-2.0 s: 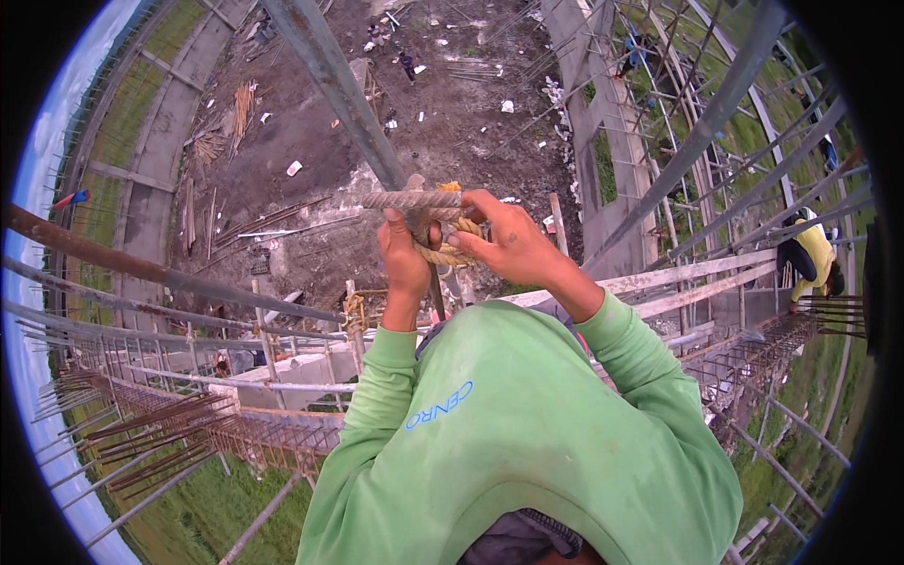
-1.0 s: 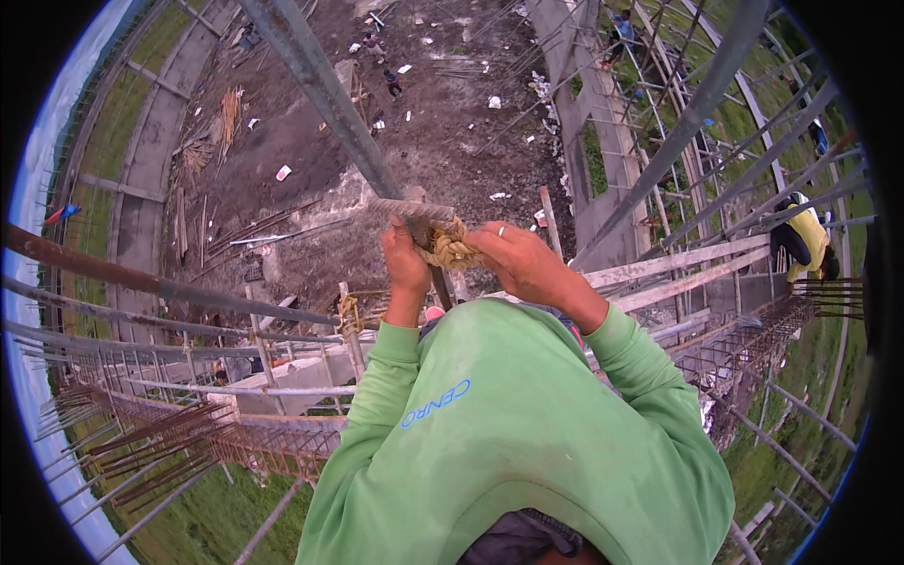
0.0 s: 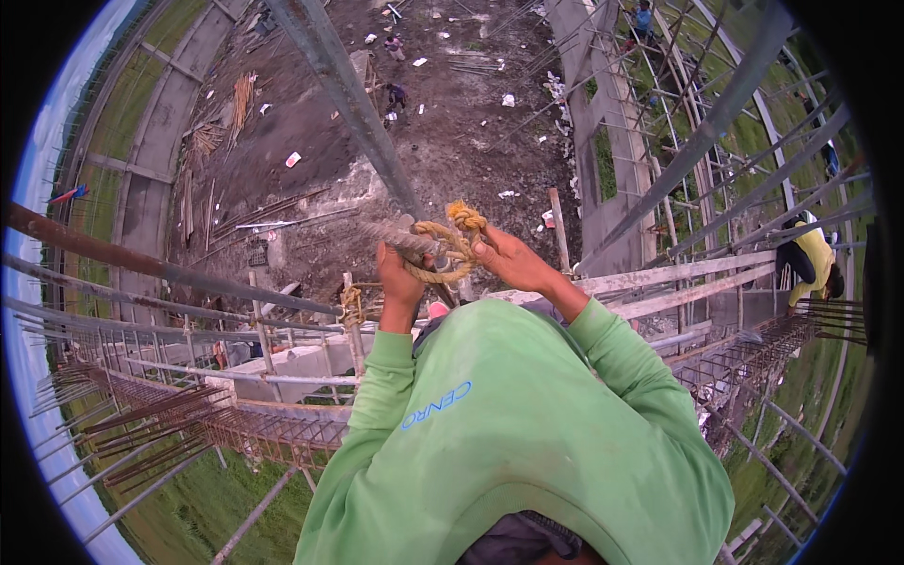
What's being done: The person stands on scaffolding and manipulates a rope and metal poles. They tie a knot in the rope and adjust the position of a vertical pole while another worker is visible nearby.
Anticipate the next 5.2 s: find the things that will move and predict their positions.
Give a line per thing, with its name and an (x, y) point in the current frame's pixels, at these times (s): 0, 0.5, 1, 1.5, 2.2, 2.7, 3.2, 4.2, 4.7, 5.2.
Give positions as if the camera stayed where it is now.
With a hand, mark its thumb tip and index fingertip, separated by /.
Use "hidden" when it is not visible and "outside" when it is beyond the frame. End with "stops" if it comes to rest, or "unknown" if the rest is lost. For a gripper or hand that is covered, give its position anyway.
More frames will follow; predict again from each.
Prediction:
short knotted yellow rope: (453, 244) (422, 238) (390, 232) (372, 285) (354, 293) (365, 245) (392, 300) hidden hidden hidden
long rebar bending tool with cross head: (417, 254) (437, 287) (423, 281) (437, 267) (324, 334) (328, 371) (350, 393) (340, 374) (340, 283) (641, 224)
left hand: (385, 232)/(414, 222) (415, 264)/(453, 269) (378, 256)/(436, 263) (417, 240)/(452, 247) (258, 350)/(304, 324) (282, 381)/(326, 359) (300, 416)/(337, 391) (277, 368)/(329, 352) (248, 249)/(306, 237) outside/(625, 542)
right hand: (474, 243)/(472, 224) (419, 200)/(430, 203) (404, 145)/(416, 166) (407, 307)/(421, 285) (367, 244)/(373, 240) (401, 242)/(407, 232) (369, 251)/(378, 245) (391, 301)/(380, 280) (360, 313)/(362, 300) (615, 201)/(633, 224)

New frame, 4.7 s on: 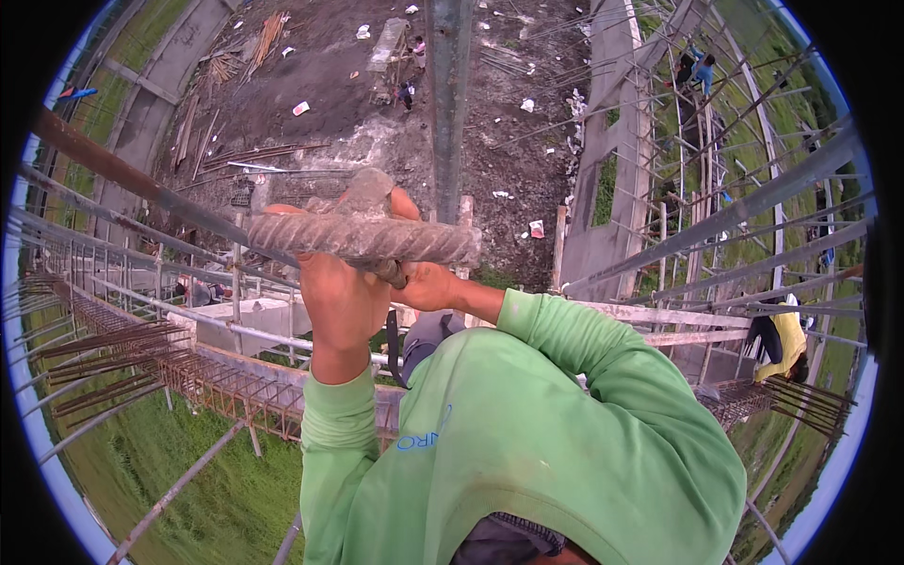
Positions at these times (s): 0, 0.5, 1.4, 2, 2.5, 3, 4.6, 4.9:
long rebar bending tool with cross head: (379, 261) (689, 290) (688, 430) (663, 385) (668, 387) (671, 387) (683, 383) (682, 386)
left hand: (312, 206)/(379, 208) outside/(675, 541) (809, 161)/(788, 116) (784, 128)/(775, 119) (789, 145)/(781, 135) (783, 129)/(775, 125) (734, 87)/(717, 77) (738, 96)/(721, 85)
right hand: (376, 293)/(380, 279) (677, 265)/(681, 286) (702, 423)/(698, 426) (673, 377)/(666, 379) (687, 395)/(687, 393) (693, 394)/(692, 392) (692, 379)/(691, 378) (688, 385)/(690, 384)

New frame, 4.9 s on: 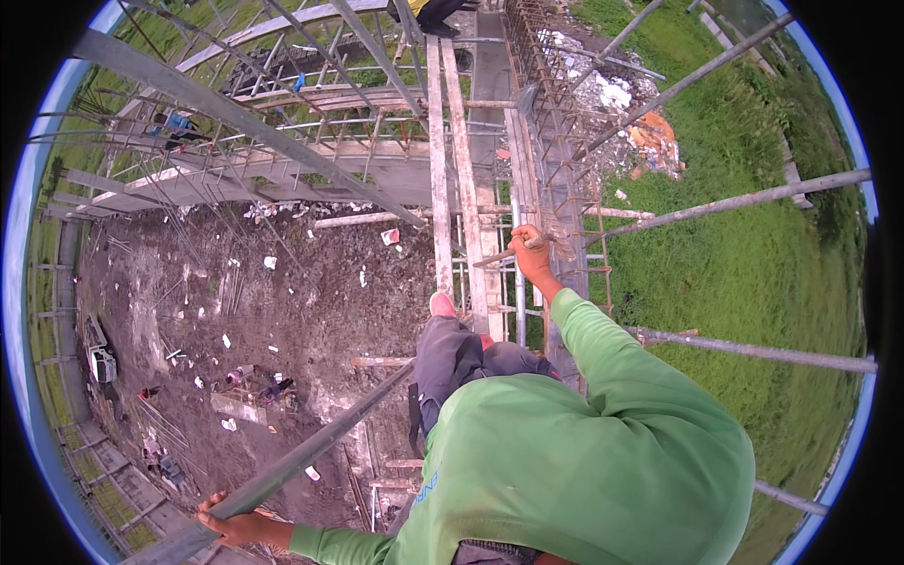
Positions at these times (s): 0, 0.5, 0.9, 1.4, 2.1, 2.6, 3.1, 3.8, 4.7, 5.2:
long rebar bending tool with cross head: (514, 251) (508, 231) (536, 190) (565, 178) (539, 118) (528, 70) (529, 43) (536, 19) outside (517, 28)
left hand: (198, 511)/(198, 506) (183, 474)/(193, 542) (176, 209)/(161, 217) (232, 142)/(209, 153) (258, 211)/(256, 233) (301, 237)/(306, 254) (338, 183)/(343, 194) outside outside outside
right hand: (514, 240)/(513, 234) (509, 221)/(506, 218) (545, 169)/(542, 167) (576, 167)/(574, 163) (546, 111)/(543, 107) (532, 62)/(531, 60) (532, 38)/(531, 36) (540, 17)/(538, 15) outside (520, 25)/(520, 24)

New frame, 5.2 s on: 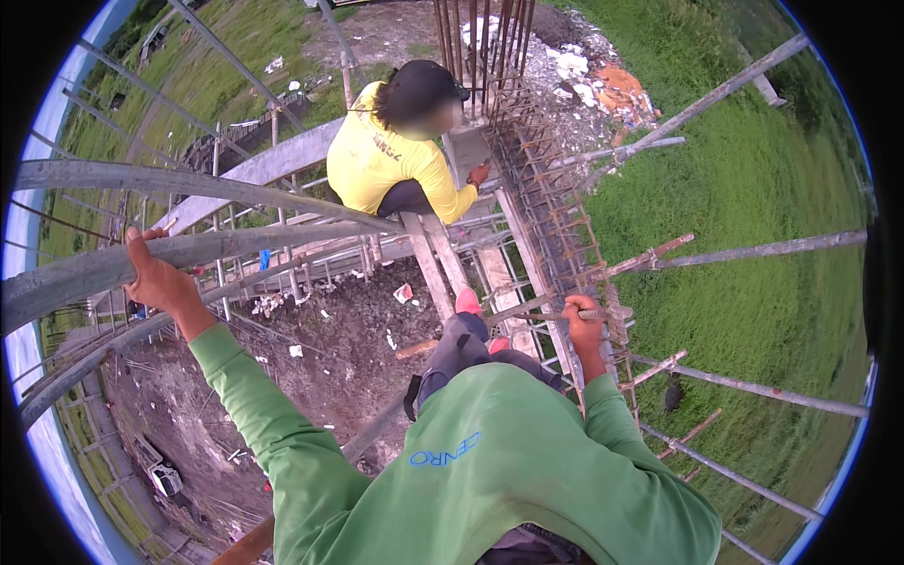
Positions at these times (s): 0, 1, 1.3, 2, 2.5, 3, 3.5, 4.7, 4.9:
long rebar bending tool with cross head: (565, 316) hidden hidden hidden hidden (561, 341) (561, 331) hidden hidden
left hand: (134, 230)/(149, 234) (156, 179)/(155, 195) (151, 184)/(148, 202) (162, 166)/(155, 180) (165, 173)/(152, 194) (163, 169)/(164, 163) (313, 392)/(360, 311) unknown
right hand: (568, 305)/(567, 301) (559, 332)/(556, 330) (560, 335)/(558, 334) (566, 320)/(564, 319) (565, 320)/(562, 318) (561, 344)/(559, 339) stops

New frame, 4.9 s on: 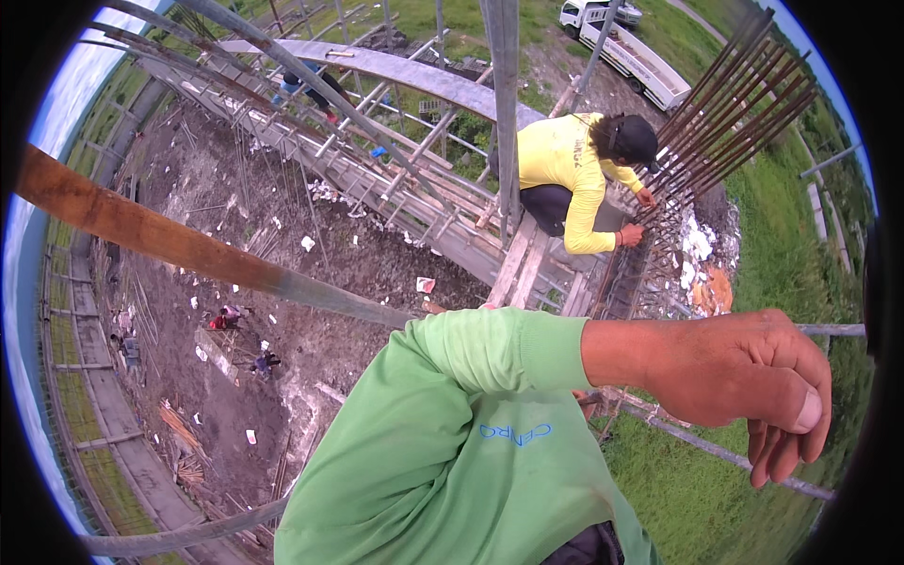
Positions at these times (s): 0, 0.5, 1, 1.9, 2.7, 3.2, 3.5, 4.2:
left hand: (798, 413)/(784, 453) (358, 206)/(375, 236) (144, 190)/(138, 200) (148, 187)/(142, 196) stops

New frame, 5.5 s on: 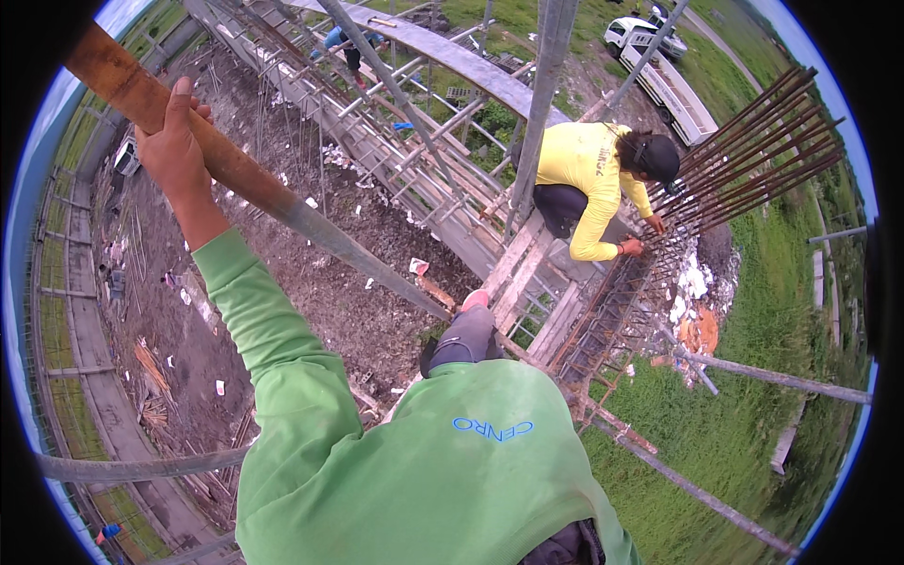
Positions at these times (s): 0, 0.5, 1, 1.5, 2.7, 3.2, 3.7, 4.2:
long rebar bending tool with cross head: hidden (557, 389) (556, 389) (550, 390) (544, 399) (542, 400) (542, 400) (552, 400)
left hand: (188, 81)/(174, 95) (184, 84)/(171, 98) (183, 86)/(171, 97) (178, 87)/(167, 100) (162, 91)/(161, 102) stops

